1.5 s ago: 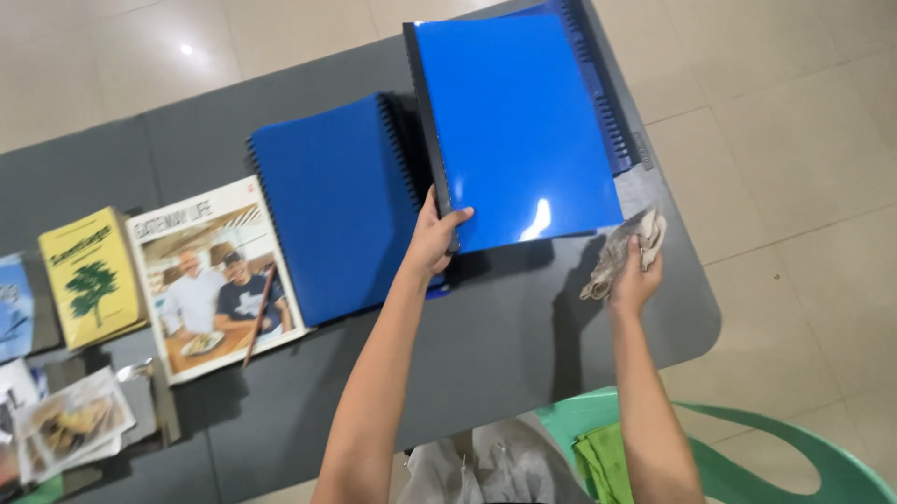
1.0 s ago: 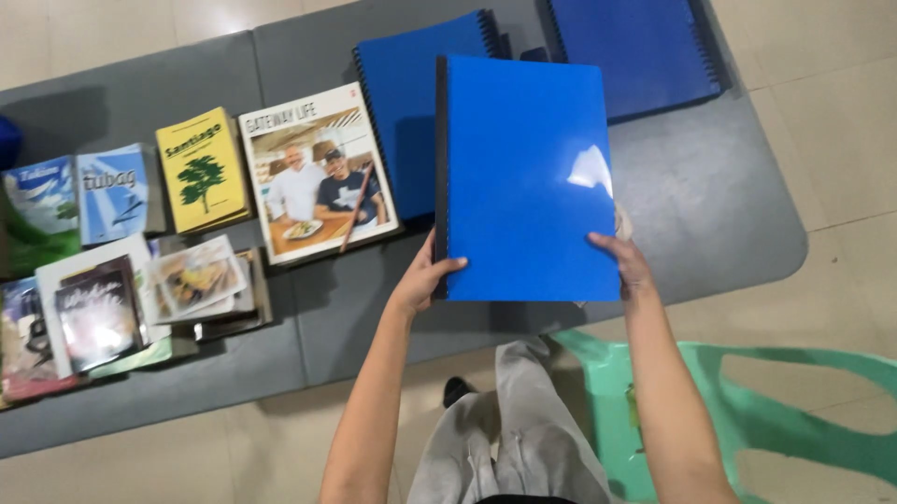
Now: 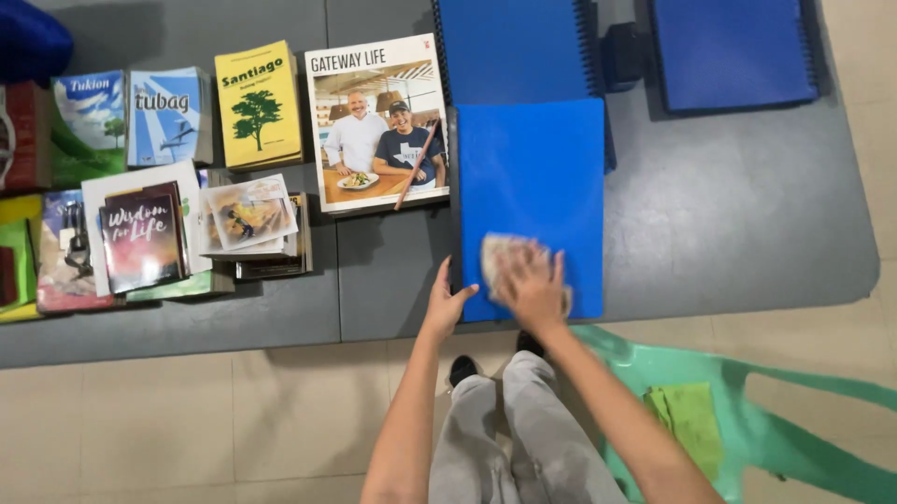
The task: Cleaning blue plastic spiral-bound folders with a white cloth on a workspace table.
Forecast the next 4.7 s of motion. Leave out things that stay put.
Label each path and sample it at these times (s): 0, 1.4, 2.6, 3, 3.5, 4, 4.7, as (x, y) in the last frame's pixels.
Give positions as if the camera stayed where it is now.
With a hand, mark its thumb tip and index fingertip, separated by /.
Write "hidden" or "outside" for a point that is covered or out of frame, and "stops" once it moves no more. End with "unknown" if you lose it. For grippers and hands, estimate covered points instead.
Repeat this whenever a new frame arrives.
white cleaning cloth: (513, 266) (570, 123) (500, 209) (539, 219) (634, 222) (634, 237) (542, 128)
bright blue spiral-bound folder: (530, 210) (525, 212) (539, 196) (531, 185) (536, 190) (527, 200) (528, 196)
left hand: (475, 288)/(453, 254) (475, 288)/(453, 256) (501, 289)/(480, 248) (487, 250)/(505, 231) (467, 248)/(458, 228) (474, 253)/(460, 237) (472, 251)/(451, 233)
right hand: (498, 279)/(496, 249) (556, 127)/(567, 97) (464, 233)/(507, 193) (516, 244)/(544, 196) (596, 239)/(614, 205) (612, 244)/(630, 230) (524, 145)/(531, 113)

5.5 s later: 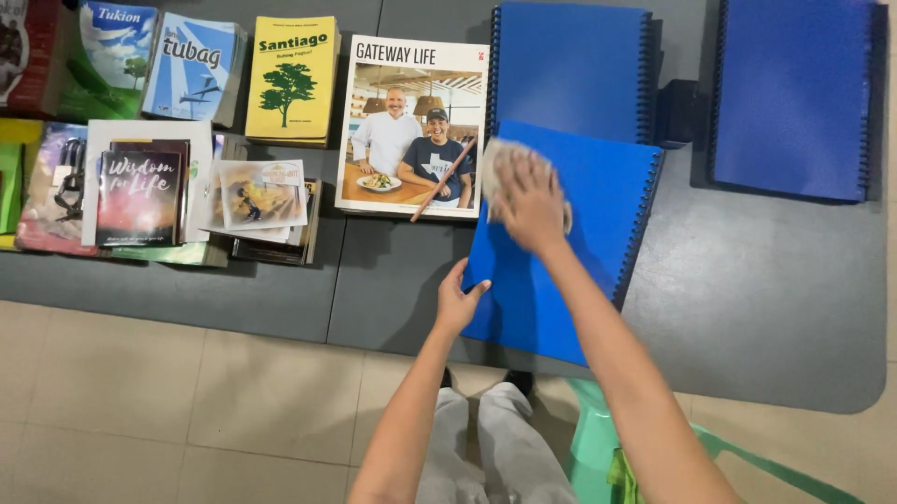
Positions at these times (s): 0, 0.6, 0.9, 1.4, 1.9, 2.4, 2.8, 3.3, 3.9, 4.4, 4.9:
white cleaning cloth: (516, 176) (510, 264) (567, 328) (621, 318) (634, 340) (718, 279) (692, 253) (659, 220) (620, 181) (686, 217) (651, 135)
bright blue spiral-bound folder: (561, 241) (565, 240) (557, 242) (552, 240) (560, 246) (597, 183) (695, 163) (662, 157) (527, 176) (599, 158) (572, 120)
left hand: (488, 284)/(474, 258) (477, 267)/(476, 262) (476, 268)/(479, 264) (496, 282)/(482, 262) (491, 293)/(486, 258) (511, 251)/(501, 213) (577, 226)/(573, 192) (613, 202)/(609, 163) (530, 173)/(540, 174) (482, 142)/(509, 152) (497, 150)/(482, 128)
right hand: (496, 196)/(499, 158) (487, 280)/(502, 246) (559, 343)/(559, 315) (609, 299)/(619, 294) (636, 308)/(629, 309) (732, 246)/(702, 224) (698, 209)/(674, 171) (627, 181)/(611, 154) (601, 176)/(628, 141) (665, 189)/(671, 187) (631, 131)/(664, 108)

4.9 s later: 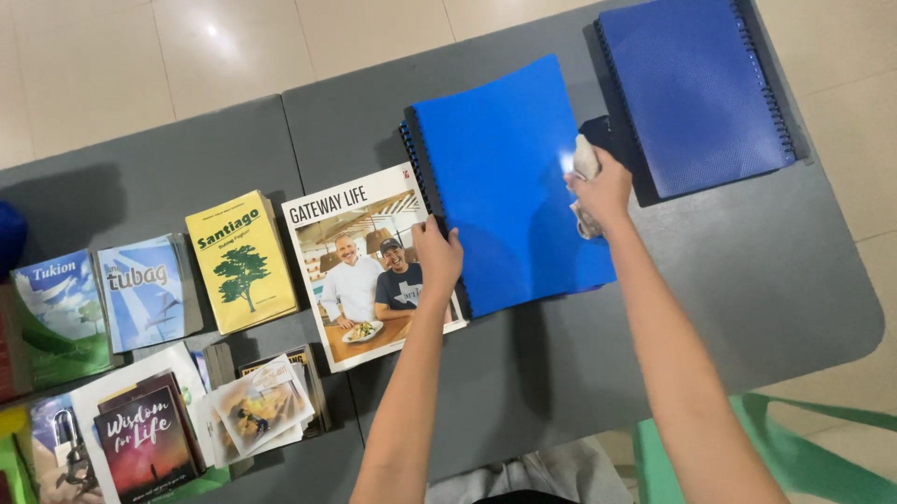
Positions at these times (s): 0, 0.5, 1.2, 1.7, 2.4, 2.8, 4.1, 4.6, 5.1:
white cleaning cloth: (584, 175) (613, 185) (639, 204) (726, 214) (686, 210) (693, 207) (792, 235) (790, 256) (682, 332)
dark blue textured spiral-bound folder: (695, 92) (695, 92) (695, 92) (695, 92) (674, 96) (669, 99) (690, 169) (693, 173) (571, 268)
left hand: (453, 230)/(433, 215) (444, 224)/(433, 216) (509, 205)/(499, 183) (622, 195)/(595, 183) (638, 199)/(604, 181) (637, 196)/(602, 184) (640, 220)/(632, 197) (643, 253)/(624, 219) (523, 351)/(507, 311)
right hand: (566, 177)/(586, 148) (596, 184)/(618, 156) (629, 192)/(646, 179) (722, 194)/(728, 188) (700, 177)/(692, 184) (704, 175)/(699, 181) (791, 211)/(793, 211) (782, 237)/(765, 233) (672, 318)/(669, 305)

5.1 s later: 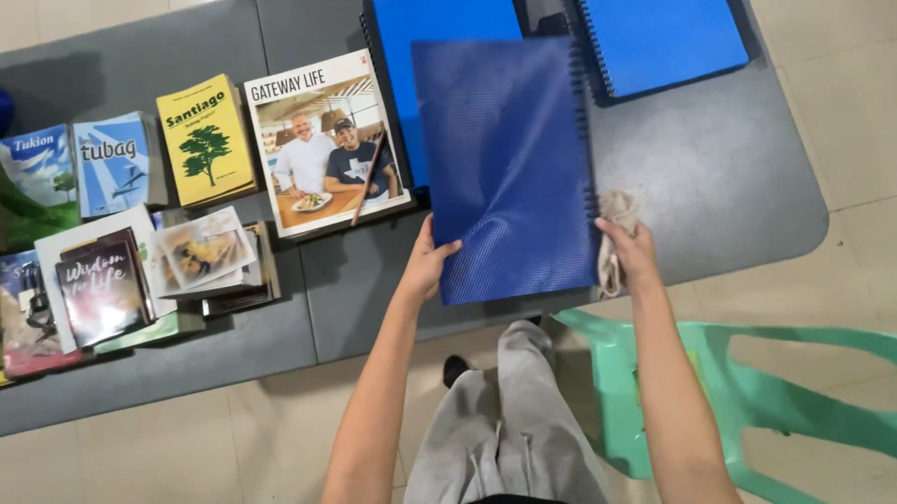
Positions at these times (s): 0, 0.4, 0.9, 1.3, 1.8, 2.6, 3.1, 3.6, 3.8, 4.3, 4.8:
white cleaning cloth: (614, 238) (610, 223) (498, 150) (486, 145) (457, 65) (480, 155) (469, 126) (528, 55) (561, 83) (553, 90) (486, 120)
dark blue textured spiral-bound folder: (507, 171) (474, 188) (470, 119) (470, 106) (468, 101) (475, 111) (472, 98) (453, 70) (458, 85) (472, 119) (472, 105)
left hand: (459, 246)/(448, 211) (430, 248)/(423, 221) (434, 182)/(425, 164) (449, 194)/(403, 144) (450, 190)/(406, 140) (457, 193)/(423, 156) (435, 155)/(455, 140) (424, 141)/(441, 139) (410, 152)/(404, 142) (424, 165)/(407, 148) (427, 160)/(407, 131)
right hand: (603, 222)/(605, 215) (607, 214)/(629, 206) (502, 171)/(512, 140) (477, 153)/(481, 125) (437, 74)/(440, 44) (464, 156)/(476, 131) (453, 132)/(467, 109) (501, 83)/(516, 40) (535, 99)/(549, 71) (518, 118)/(567, 87) (463, 136)/(493, 96)

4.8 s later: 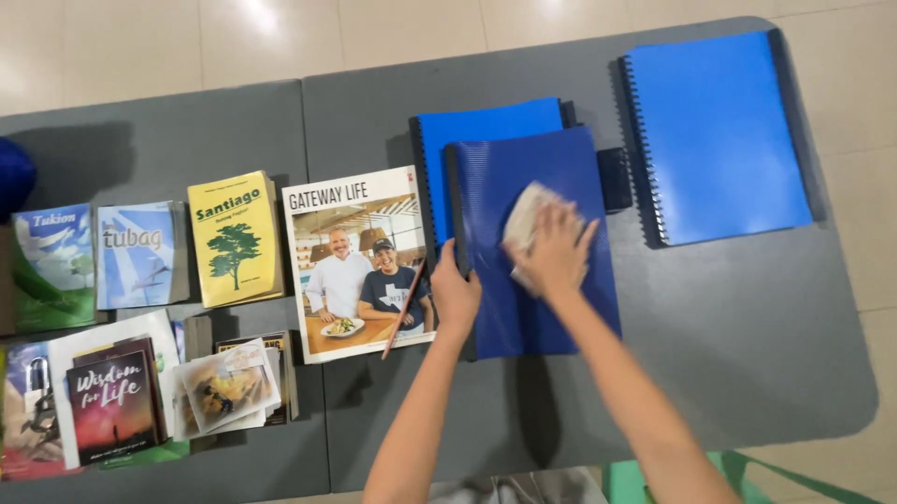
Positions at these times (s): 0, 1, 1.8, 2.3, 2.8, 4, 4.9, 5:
white cleaning cloth: (535, 227) (574, 145) (614, 271) (612, 248) (500, 276) (628, 256) (580, 217) (577, 217)
dark blue textured spiral-bound folder: (533, 242) (527, 240) (532, 240) (526, 244) (551, 246) (521, 214) (496, 211) (496, 211)
left hand: (469, 270)/(449, 236) (471, 268)/(450, 230) (479, 269)/(453, 239) (492, 271)/(478, 254) (435, 273)/(492, 263) (449, 251)/(439, 208) (446, 238)/(434, 220) (447, 238)/(429, 215)
right hand: (508, 241)/(546, 201) (550, 158)/(563, 127) (604, 277)/(625, 251) (604, 269)/(613, 242) (482, 282)/(514, 256) (594, 243)/(590, 214) (564, 216)/(586, 197) (561, 217)/(585, 196)

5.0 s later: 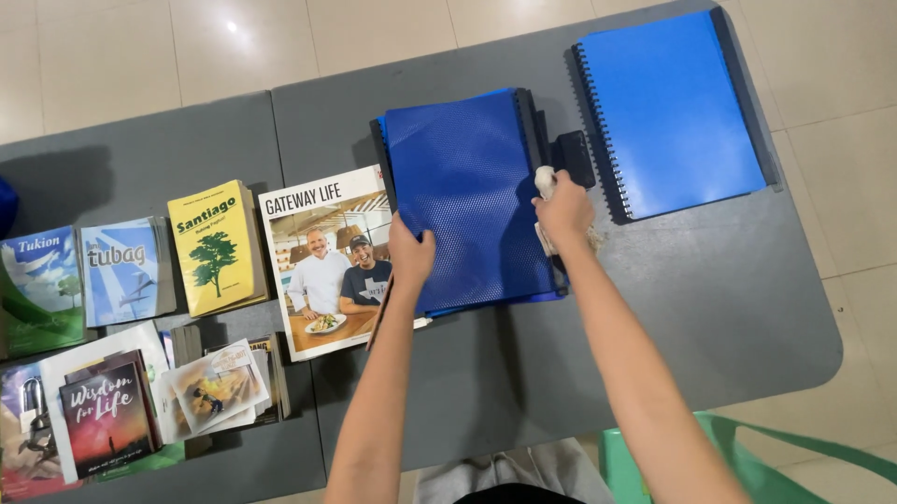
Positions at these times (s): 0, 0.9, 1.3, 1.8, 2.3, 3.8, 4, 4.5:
white cleaning cloth: (547, 200) (516, 266) (511, 268) (599, 248) (672, 262) (581, 269) (593, 249) (469, 245)
bright blue spiral-bound folder: (673, 113) (673, 113) (673, 113) (673, 113) (644, 121) (492, 236) (483, 236) (482, 225)
left hand: (426, 229)/(407, 209) (434, 245)/(421, 227) (457, 268)/(420, 221) (537, 229)/(528, 204) (600, 206)/(583, 207) (442, 292)/(415, 261) (429, 284)/(405, 265) (432, 281)/(405, 257)
right hand: (532, 202)/(553, 180) (496, 269)/(499, 240) (489, 273)/(501, 237) (604, 238)/(602, 226) (658, 262)/(682, 234) (559, 276)/(568, 248) (557, 255)/(605, 222) (444, 253)/(447, 220)

